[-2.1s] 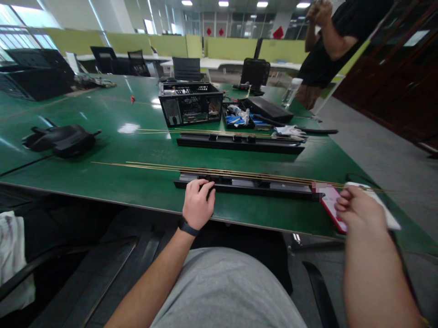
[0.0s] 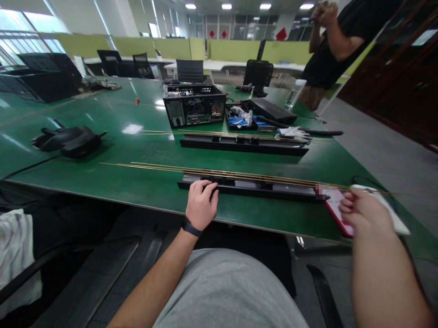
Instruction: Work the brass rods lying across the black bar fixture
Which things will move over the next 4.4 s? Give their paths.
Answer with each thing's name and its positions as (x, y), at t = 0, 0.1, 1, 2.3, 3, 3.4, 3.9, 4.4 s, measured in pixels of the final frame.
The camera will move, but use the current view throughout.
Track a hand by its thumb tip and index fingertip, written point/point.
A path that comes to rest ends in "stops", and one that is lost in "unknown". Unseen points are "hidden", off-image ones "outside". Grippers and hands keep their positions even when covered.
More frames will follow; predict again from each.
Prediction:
long thin brass rod: (250, 178) (241, 178) (201, 175) (218, 175) (218, 175) (218, 174) (219, 172) (221, 173)
left hand: (215, 190)/(218, 184) (215, 190)/(218, 184) (216, 190)/(218, 184) (227, 194)/(227, 180) (227, 188)/(227, 179) (227, 187)/(228, 179) (228, 187)/(229, 177) (237, 190)/(238, 179)
right hand: (344, 191)/(356, 190) (335, 190)/(345, 190) (276, 175)/(280, 185) (295, 178)/(296, 185) (295, 178)/(296, 185) (297, 176)/(290, 185) (293, 176)/(283, 188) (295, 176)/(283, 188)

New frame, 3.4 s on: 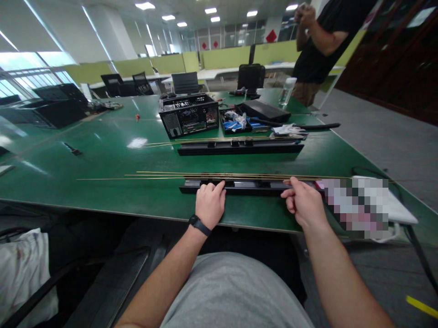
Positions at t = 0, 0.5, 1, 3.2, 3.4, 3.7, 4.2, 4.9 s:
long thin brass rod: (214, 179) (214, 177) (216, 177) (204, 182) (207, 181) (212, 181) (216, 169) (211, 161)
black bar fixture with brass rods: (250, 187) (250, 187) (250, 187) (243, 190) (241, 189) (241, 189) (239, 177) (239, 167)
left hand: (223, 190)/(224, 183) (224, 190)/(225, 180) (234, 192)/(234, 181) (219, 191)/(214, 190) (218, 190)/(213, 190) (218, 190)/(212, 190) (215, 179)/(209, 179) (219, 168)/(215, 169)

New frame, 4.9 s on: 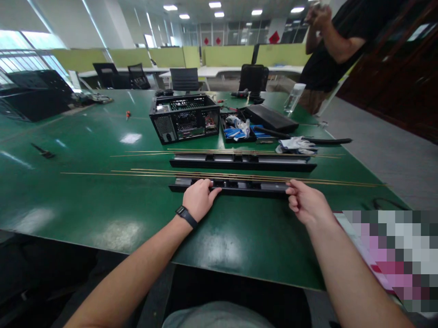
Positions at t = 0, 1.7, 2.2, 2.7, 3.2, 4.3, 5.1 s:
long thin brass rod: (209, 178) hidden (222, 179) (208, 178) (202, 177) (199, 176) (198, 175)

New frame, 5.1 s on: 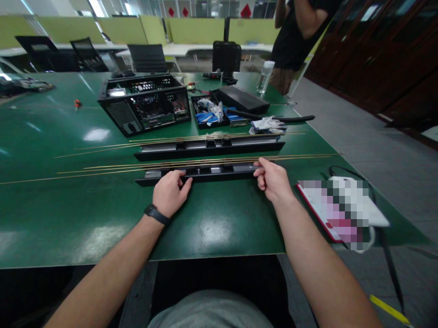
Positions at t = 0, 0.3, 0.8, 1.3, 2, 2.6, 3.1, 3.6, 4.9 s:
short white charging cable: (370, 244) (370, 244) (370, 244) (370, 244) (369, 240) (370, 238) (358, 249) (361, 251) hidden
right hand: (258, 156)/(256, 164) (260, 156)/(257, 165) (308, 218)/(318, 218) (348, 249)/(356, 249) (350, 242)/(353, 246) (347, 244)/(351, 246) (343, 240)/(349, 244) (348, 243)/(351, 244) (342, 207)/(369, 216)

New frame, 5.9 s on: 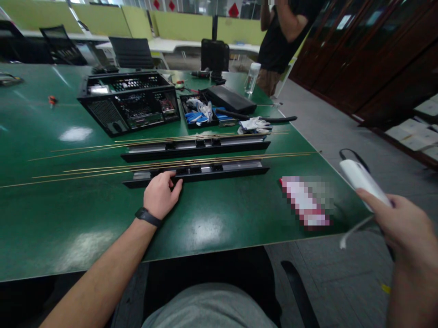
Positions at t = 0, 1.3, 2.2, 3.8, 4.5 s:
white power bank: (365, 185) (338, 193) hidden hidden (301, 192)
right hand: (358, 189)/(371, 202) (333, 196)/(352, 199) unknown

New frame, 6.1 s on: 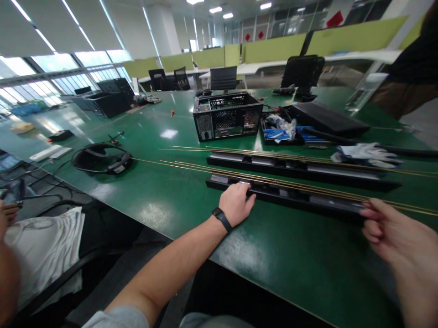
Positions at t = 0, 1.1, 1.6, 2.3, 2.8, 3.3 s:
long thin brass rod: (240, 178) (283, 188) (300, 190) (251, 180) (254, 180) (310, 193)
right hand: (358, 201)/(363, 204) (422, 217)/(424, 217) (431, 222)/outside (349, 197)/(347, 201) (356, 199)/(355, 201) outside

